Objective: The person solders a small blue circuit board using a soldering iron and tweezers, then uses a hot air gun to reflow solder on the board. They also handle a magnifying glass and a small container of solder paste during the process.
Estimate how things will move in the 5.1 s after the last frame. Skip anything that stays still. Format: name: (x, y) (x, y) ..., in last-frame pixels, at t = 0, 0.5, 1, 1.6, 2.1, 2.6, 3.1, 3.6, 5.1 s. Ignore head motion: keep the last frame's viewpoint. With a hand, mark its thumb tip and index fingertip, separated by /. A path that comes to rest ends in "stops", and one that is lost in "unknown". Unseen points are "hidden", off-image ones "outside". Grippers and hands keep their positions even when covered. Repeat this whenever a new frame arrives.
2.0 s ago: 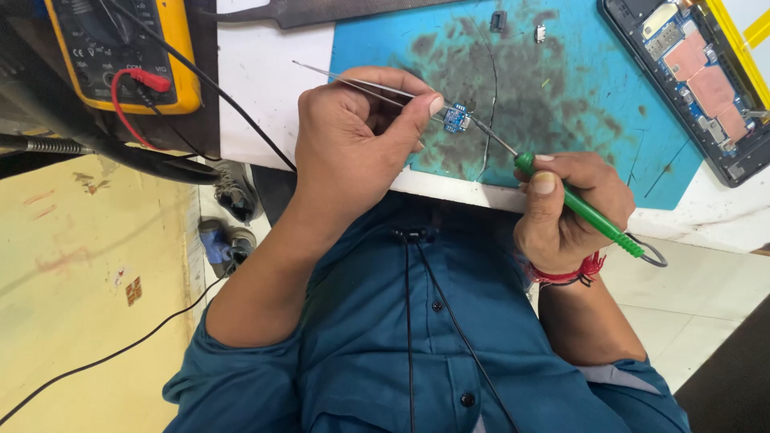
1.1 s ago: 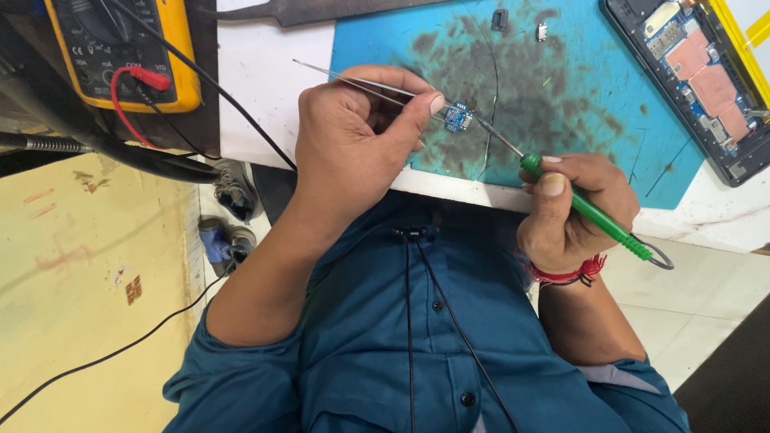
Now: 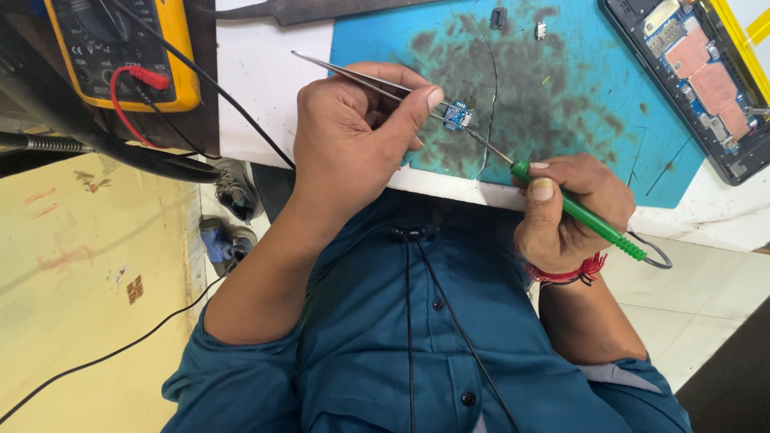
green-handled soldering iron: (562, 202) (563, 202) (561, 202) (559, 201) (534, 213) (533, 216) (552, 214) (595, 202) (537, 143)
metal tweezers: (367, 82) (369, 87) (369, 88) (369, 88) (368, 85) (367, 85) (368, 88) (369, 88) (309, 92)
left hand: (434, 93)/(430, 94) (438, 98)/(432, 94) (437, 99)/(432, 95) (438, 97)/(432, 95) (437, 94)/(431, 93) (436, 95)/(430, 94) (436, 97)/(430, 95) (437, 99)/(431, 97) (333, 84)/(341, 61)
right hand: (547, 173)/(543, 167) (545, 173)/(543, 168) (543, 173)/(542, 167) (540, 174)/(540, 168) (510, 183)/(518, 180) (510, 187)/(520, 184) (534, 187)/(539, 180) (587, 180)/(588, 166) (487, 143)/(502, 118)

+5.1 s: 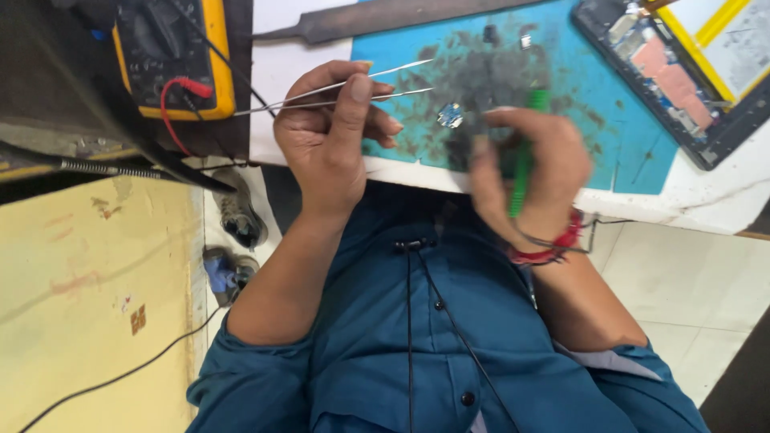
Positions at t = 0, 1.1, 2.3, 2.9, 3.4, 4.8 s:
green-handled soldering iron: (529, 135) (530, 103) (518, 97) (561, 106) (549, 173) (538, 179)
metal tweezers: (334, 95) (343, 108) (353, 65) (391, 47) stops
left hand: (356, 86)/(361, 69) (383, 96)/(379, 73) (382, 66)/(368, 20) (430, 129)/(429, 106) (452, 137)/(442, 109) (450, 135)/(446, 107)
right hand: (486, 138)/(498, 114) (476, 132)/(498, 96) (482, 131)/(491, 101) (558, 149)/(580, 99) (530, 160)/(548, 154) (515, 161)/(533, 158)

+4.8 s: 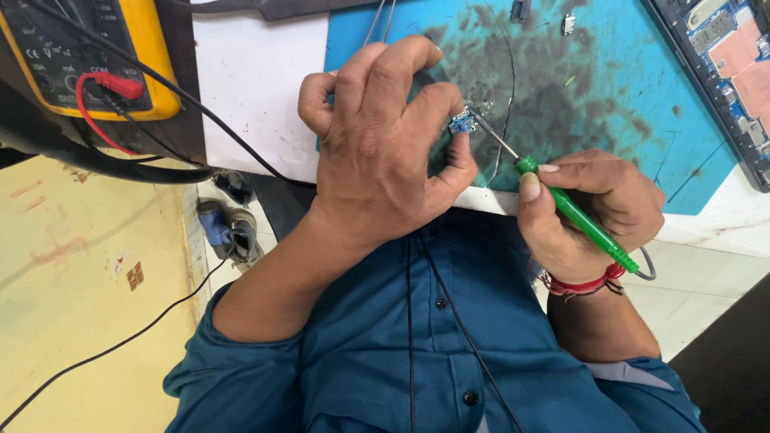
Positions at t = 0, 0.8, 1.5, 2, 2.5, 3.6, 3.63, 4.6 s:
left hand: (453, 138)/(449, 106) (454, 136)/(454, 101) (455, 137)/(458, 100) (452, 138)/(459, 101) (451, 138)/(461, 101) (450, 138)/(459, 101) (450, 138)/(459, 100) (436, 131)/(451, 104)

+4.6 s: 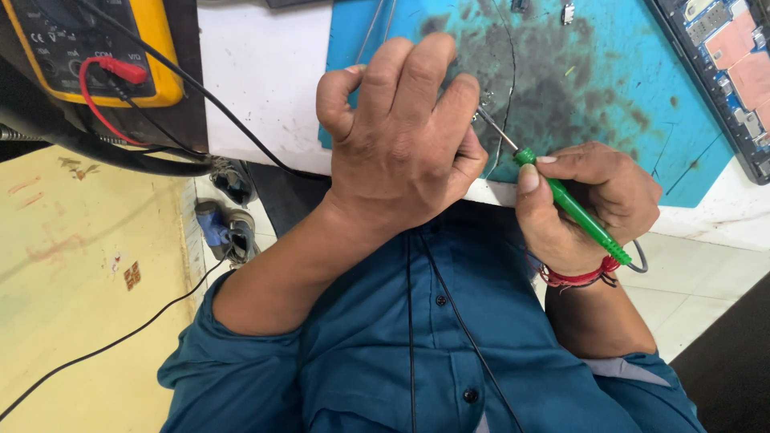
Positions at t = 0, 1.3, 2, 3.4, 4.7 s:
green-handled soldering iron: (555, 188) (552, 187) (551, 187) (553, 189) (544, 75)
small blue circuit board: (474, 115) (472, 115) (467, 114) (469, 114) (475, 99)
left hand: (439, 124)/(455, 96) (438, 127)/(460, 93) (449, 131)/(453, 89) (442, 131)/(456, 85) (379, 227)/(384, 167)
right hand: (532, 162)/(553, 163) (529, 162)/(548, 161) (527, 163)/(550, 160) (529, 163)/(549, 160) (454, 118)/(521, 69)

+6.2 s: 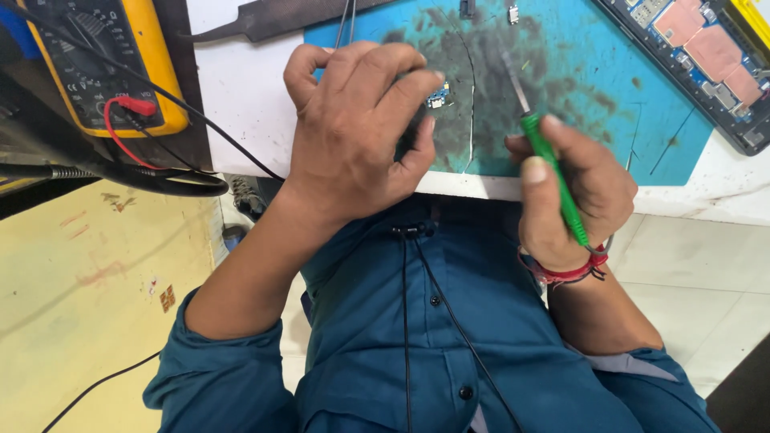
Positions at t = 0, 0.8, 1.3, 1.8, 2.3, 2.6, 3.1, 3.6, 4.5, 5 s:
green-handled soldering iron: (540, 147) (523, 187) (519, 188) stops
left hand: (414, 122)/(428, 84) (413, 122)/(422, 64) (414, 120)/(423, 82) (402, 139)/(416, 119) (397, 136)/(414, 119) (398, 135)/(415, 118) (393, 137)/(416, 117) stops
right hand: (537, 158)/(548, 121) (503, 170)/(521, 166) (499, 172)/(517, 165) (498, 173)/(513, 167) (495, 172)/(511, 167) (494, 171)/(510, 168) (495, 171)/(509, 169) (494, 170)/(507, 167) (493, 165)/(510, 162) (494, 166)/(512, 162)

